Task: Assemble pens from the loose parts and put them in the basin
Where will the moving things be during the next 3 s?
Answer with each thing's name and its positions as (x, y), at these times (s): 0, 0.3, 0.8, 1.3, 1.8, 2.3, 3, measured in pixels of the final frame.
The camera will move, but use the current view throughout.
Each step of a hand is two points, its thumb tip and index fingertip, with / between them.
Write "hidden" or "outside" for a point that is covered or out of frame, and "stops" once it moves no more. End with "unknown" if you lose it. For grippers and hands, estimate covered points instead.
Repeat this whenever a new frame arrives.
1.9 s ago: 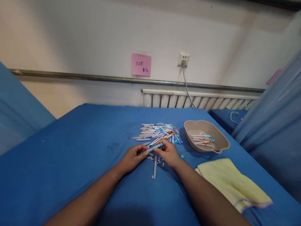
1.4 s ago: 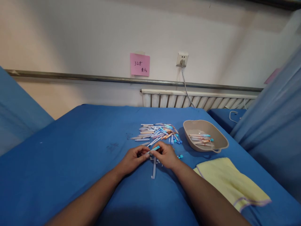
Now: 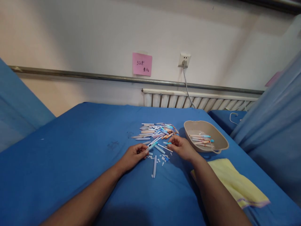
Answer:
right hand: (168, 146)/(169, 145) (164, 144)/(163, 142) (165, 145)/(162, 143) (164, 146)/(161, 144) (161, 146)/(161, 148) stops

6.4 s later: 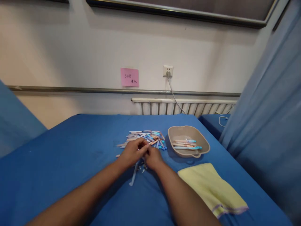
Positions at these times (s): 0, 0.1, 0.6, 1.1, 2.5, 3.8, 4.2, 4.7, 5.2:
left hand: (149, 146)/(148, 149) (135, 152)/(134, 154) (127, 159)/(127, 161) (123, 155)/(123, 156) (130, 152)/(132, 151) (136, 160)/(135, 159) (136, 156)/(136, 157) (134, 150)/(135, 149) (141, 157)/(139, 156)

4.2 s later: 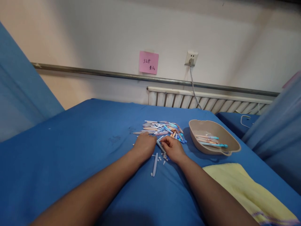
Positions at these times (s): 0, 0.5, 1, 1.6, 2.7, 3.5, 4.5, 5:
pale lavender pen barrel: (155, 164) (155, 164) (155, 164) (155, 164) (154, 150) (154, 154) (155, 152) (157, 151)
white pen refill: (160, 139) (160, 139) (166, 136) (167, 137) (168, 137) (164, 140) (161, 144) (163, 143)
left hand: (154, 143)/(153, 144) (153, 136)/(153, 135) (163, 144)/(160, 143) (160, 144)/(154, 149) (155, 154)/(157, 154) (158, 154)/(161, 153) (158, 152)/(158, 153) (158, 155)/(159, 155)
right hand: (162, 143)/(160, 143) (163, 141)/(161, 141) (163, 137)/(164, 142) (167, 134)/(167, 139) (169, 134)/(167, 137) (162, 140)/(162, 143) (160, 140)/(157, 144) (165, 136)/(162, 141)

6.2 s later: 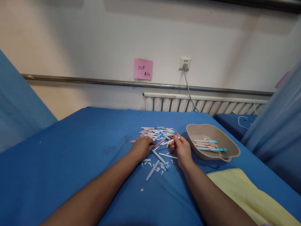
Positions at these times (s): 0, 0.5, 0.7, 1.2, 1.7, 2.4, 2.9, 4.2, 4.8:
pale lavender pen barrel: (152, 170) (152, 170) (152, 170) (152, 170) (152, 170) (153, 170) (151, 158) (155, 156) (155, 155)
white pen refill: (169, 142) (167, 141) (167, 142) (166, 142) (164, 144) (167, 142) (165, 143) (160, 151) (161, 149)
left hand: (154, 146)/(155, 146) (152, 144)/(152, 145) (153, 146)/(153, 147) (155, 147)/(155, 149) (157, 148)/(156, 148) (155, 164)/(154, 158) (151, 162)/(155, 159) (155, 161)/(159, 160) (156, 161)/(158, 160)
right hand: (175, 135)/(174, 142) (174, 135)/(173, 142) (175, 136)/(173, 142) (174, 136)/(172, 142) (170, 137)/(169, 142) (172, 138)/(171, 140) (171, 139)/(171, 141) (160, 147)/(155, 150) (169, 142)/(159, 146)

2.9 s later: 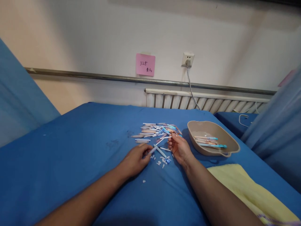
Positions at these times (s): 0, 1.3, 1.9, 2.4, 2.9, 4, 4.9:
pale lavender pen barrel: (151, 152) (156, 150) (156, 149) (147, 145) (146, 143) (147, 145) (148, 145)
white pen refill: (166, 137) (161, 145) (162, 142) (150, 133) (150, 131) (151, 134) (152, 134)
left hand: (152, 156)/(155, 152) (156, 154)/(159, 153) (157, 154)/(158, 153) (150, 145)/(149, 143) (148, 144)/(148, 142) (150, 145)/(149, 144) (150, 146)/(150, 144)
right hand: (172, 134)/(171, 135) (161, 141)/(155, 144) (170, 136)/(160, 141) (170, 139)/(171, 142) (164, 150)/(163, 150) (174, 135)/(176, 130) (175, 136)/(176, 130)

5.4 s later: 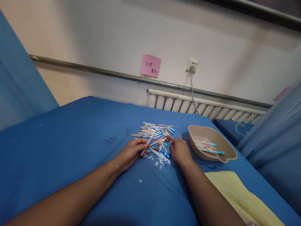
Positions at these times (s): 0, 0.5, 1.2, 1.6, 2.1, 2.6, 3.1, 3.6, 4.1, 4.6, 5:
white pen refill: (152, 135) (153, 134) (154, 134) (154, 134) (154, 134) (154, 135) (153, 136) (153, 134) (156, 135) (157, 137) (159, 140)
peach pen upper section: hidden hidden hidden hidden hidden (162, 140) (159, 141) (155, 145) (155, 149) (164, 136) (165, 138)
left hand: (150, 146)/(150, 144) (150, 146)/(149, 145) (151, 145)/(150, 145) (151, 145)/(151, 145) (151, 145)/(151, 146) (151, 145)/(151, 145) (151, 145)/(151, 146) (150, 145)/(150, 145) (151, 146)/(151, 147) (153, 148)/(152, 149) (155, 150)/(153, 151)
right hand: (173, 145)/(173, 143) (169, 145)/(171, 146) (173, 141)/(173, 141) (163, 145)/(157, 140) (162, 146)/(159, 143) (164, 143)/(160, 142) (163, 142)/(160, 141) (159, 147)/(158, 146) (157, 150)/(156, 149) (164, 137)/(162, 137) (170, 133)/(168, 135)

